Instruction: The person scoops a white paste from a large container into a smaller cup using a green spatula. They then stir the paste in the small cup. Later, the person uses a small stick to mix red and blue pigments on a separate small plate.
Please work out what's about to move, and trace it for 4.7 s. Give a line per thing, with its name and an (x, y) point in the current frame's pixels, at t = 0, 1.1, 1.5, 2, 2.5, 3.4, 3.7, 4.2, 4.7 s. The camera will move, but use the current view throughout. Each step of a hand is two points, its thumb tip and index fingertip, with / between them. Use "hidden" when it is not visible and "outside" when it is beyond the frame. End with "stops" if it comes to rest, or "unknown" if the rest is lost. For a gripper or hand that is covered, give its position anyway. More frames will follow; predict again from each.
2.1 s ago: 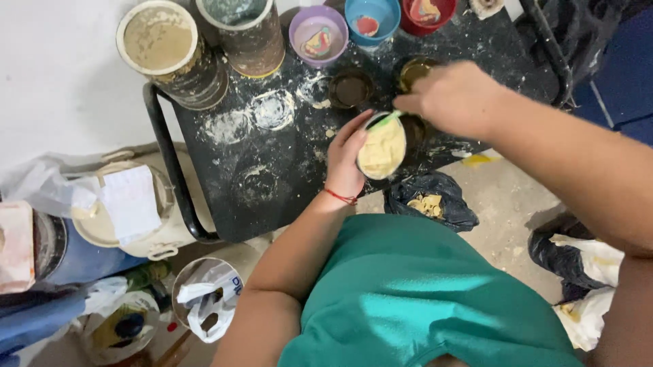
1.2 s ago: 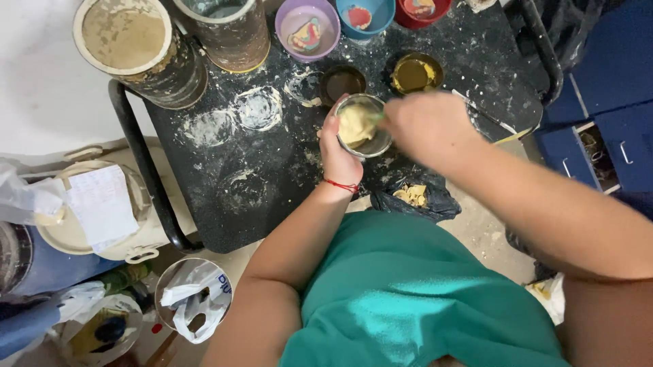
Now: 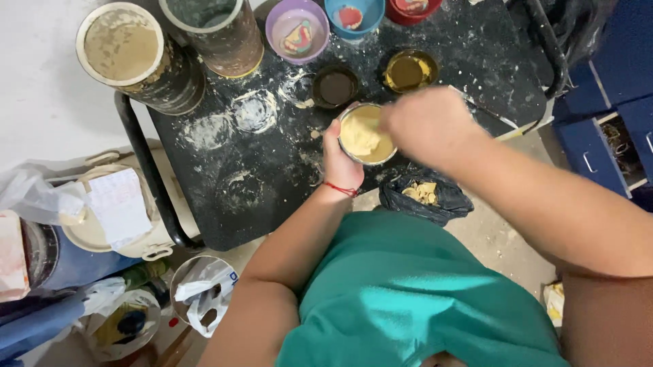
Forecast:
gray mixing cup: (367, 134) (366, 136) (377, 136) (375, 140) (361, 129) (374, 117) (340, 122) (352, 124) (363, 124)
green spatula: (380, 125) (406, 134) (407, 141) (413, 142) (393, 148) (398, 140) (430, 122) (429, 128) (385, 152)
left hand: (334, 121)/(351, 105) (328, 113)/(352, 104) (344, 114)/(366, 107) (337, 118)/(372, 108) (341, 116)/(336, 99) (338, 109)/(352, 88) (303, 116)/(320, 103) (323, 109)/(337, 98) (337, 109)/(344, 93)
right hand: (398, 122)/(404, 131) (429, 136)/(412, 130) (419, 145)/(417, 145) (452, 134)/(424, 129) (397, 156)/(406, 159) (408, 144)/(404, 152) (437, 128)/(437, 131) (435, 135)/(431, 124) (397, 161)/(395, 156)

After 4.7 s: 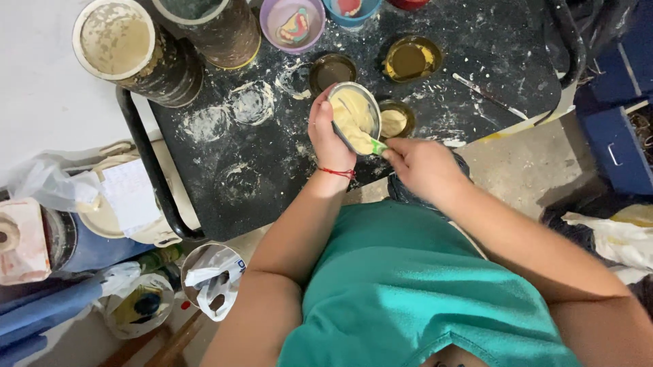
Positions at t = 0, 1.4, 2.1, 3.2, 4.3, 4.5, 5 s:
gray mixing cup: (354, 118) (369, 127) (365, 115) (328, 120) (367, 125) (352, 127) (365, 130)
green spatula: (377, 147) (383, 138) (376, 155) (404, 118) (393, 124) (423, 127) (420, 131)
left hand: (326, 103)/(335, 86) (344, 114)/(354, 96) (334, 107)/(340, 90) (290, 113)/(305, 99) (337, 102)/(358, 99) (324, 108)/(345, 102) (348, 106)/(357, 98)
right hand: (388, 157)/(389, 151) (406, 142)/(396, 132) (386, 162)/(378, 165) (424, 122)/(411, 119) (416, 130)/(405, 124) (452, 134)/(438, 128) (437, 134)/(432, 126)

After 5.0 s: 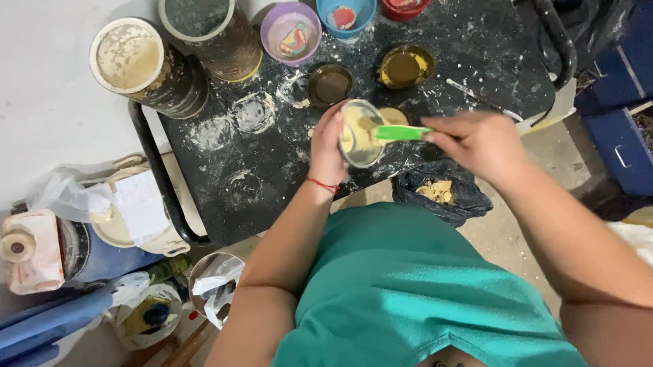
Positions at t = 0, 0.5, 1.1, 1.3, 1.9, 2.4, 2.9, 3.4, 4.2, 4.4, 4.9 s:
gray mixing cup: (361, 134) (352, 133) (321, 126) (326, 128) (336, 134) (334, 136) (346, 133) (337, 125) (348, 135) (327, 140) (312, 153)
green spatula: (413, 133) (375, 164) (410, 125) (410, 118) (404, 132) (363, 134) (367, 133) (370, 153) (369, 136) (395, 144) (382, 153)
left hand: (343, 111)/(353, 103) (346, 130)/(346, 106) (294, 117)/(297, 109) (301, 119)/(303, 109) (320, 124)/(319, 111) (303, 147)/(313, 102) (327, 139)/(328, 103) (301, 127)/(314, 102) (312, 117)/(336, 110) (295, 124)/(319, 118) (282, 141)/(293, 131)
right hand: (429, 135)/(424, 127) (381, 183)/(382, 170) (424, 133)/(418, 120) (422, 128)/(417, 116) (421, 137)/(414, 125) (383, 150)/(375, 129) (394, 146)/(388, 136) (390, 164)/(380, 161) (392, 146)/(383, 135) (415, 150)/(407, 140) (392, 158)/(391, 167)

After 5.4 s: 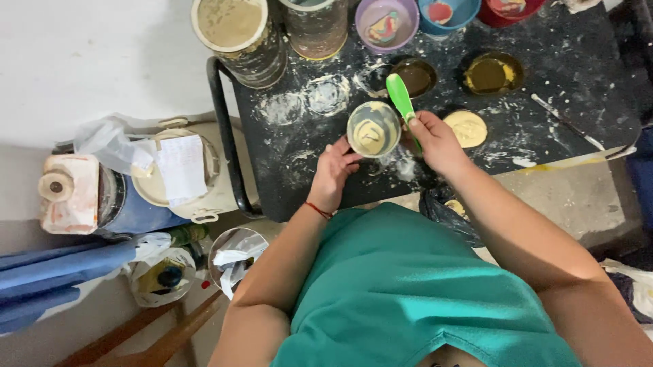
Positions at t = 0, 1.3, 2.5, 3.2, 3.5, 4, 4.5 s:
green spatula: (406, 110) (372, 133) stops
oval brass dental flask: (464, 129) (464, 129) (464, 129) (464, 129) (467, 137) (462, 147) (460, 150)
pink and blue denture model: (439, 12) (440, 0) outside (500, 68) (497, 96) (490, 141) (466, 143)
left hand: (330, 145)/(354, 132) (305, 247)/(309, 240) (280, 224)/(288, 218) (460, 172)/(455, 121) (466, 161)/(465, 100) (465, 177)/(458, 111) (455, 185)/(440, 133)
right hand: (413, 121)/(406, 127) (442, 5)/outside outside (575, 274)/(581, 266) (579, 258)/(586, 242) (500, 139)/(499, 124) (467, 141)/(470, 131)

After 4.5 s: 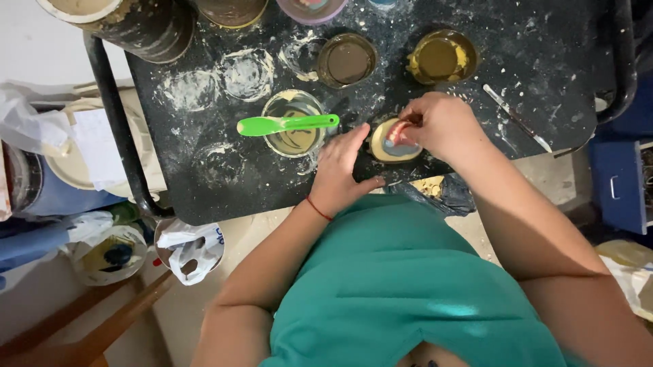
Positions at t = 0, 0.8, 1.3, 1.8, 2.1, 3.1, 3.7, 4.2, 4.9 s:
thin metal wax knife: (517, 118) (517, 118) (517, 118) (517, 118) (517, 118) (517, 118) (474, 133) (453, 130) (439, 168)
left hand: (384, 185)/(367, 126) (394, 178)/(393, 137) (394, 178)/(394, 139) (394, 182)/(393, 141) (393, 181)/(391, 141) (408, 182)/(390, 97) (385, 163)/(395, 94) (388, 163)/(388, 99) (378, 172)/(384, 110)
right hand: (400, 134)/(405, 122) (420, 144)/(419, 125) (419, 145)/(417, 126) (418, 149)/(418, 129) (417, 149)/(418, 129) (490, 132)/(503, 111) (475, 142)/(475, 126) (456, 131)/(451, 127) (443, 175)/(441, 167)

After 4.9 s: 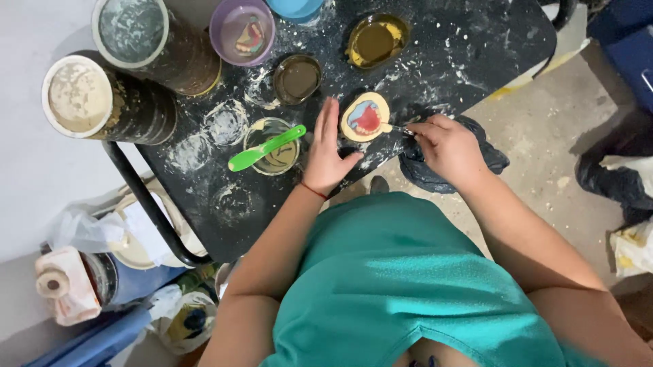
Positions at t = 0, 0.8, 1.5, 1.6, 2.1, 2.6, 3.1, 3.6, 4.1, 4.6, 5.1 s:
oval brass dental flask: (364, 116) (364, 116) (364, 116) (364, 116) (376, 119) (374, 117) (374, 117) (374, 117) (378, 115) (367, 114) (370, 118)
thin metal wax knife: (413, 131) (298, 160) (405, 113) (404, 112) (413, 140) (393, 156) (352, 152) (306, 158) (419, 121) (405, 85) (410, 113)
left hand: (359, 157)/(335, 101) (292, 163)/(262, 109) (354, 151)/(344, 94) (353, 145)/(350, 89) (379, 148)/(365, 97) (366, 170)/(348, 113) (284, 175)/(239, 116) (298, 158)/(261, 105) (375, 166)/(342, 92) (379, 204)/(349, 125) (362, 142)/(359, 80)
right hand: (418, 135)/(412, 129) (308, 167)/(305, 160) (406, 123)/(405, 110) (407, 121)/(404, 108) (415, 152)/(414, 141) (392, 165)/(395, 153) (353, 157)/(352, 146) (320, 166)/(321, 167) (420, 122)/(411, 126) (402, 81)/(396, 95) (413, 122)/(410, 110)

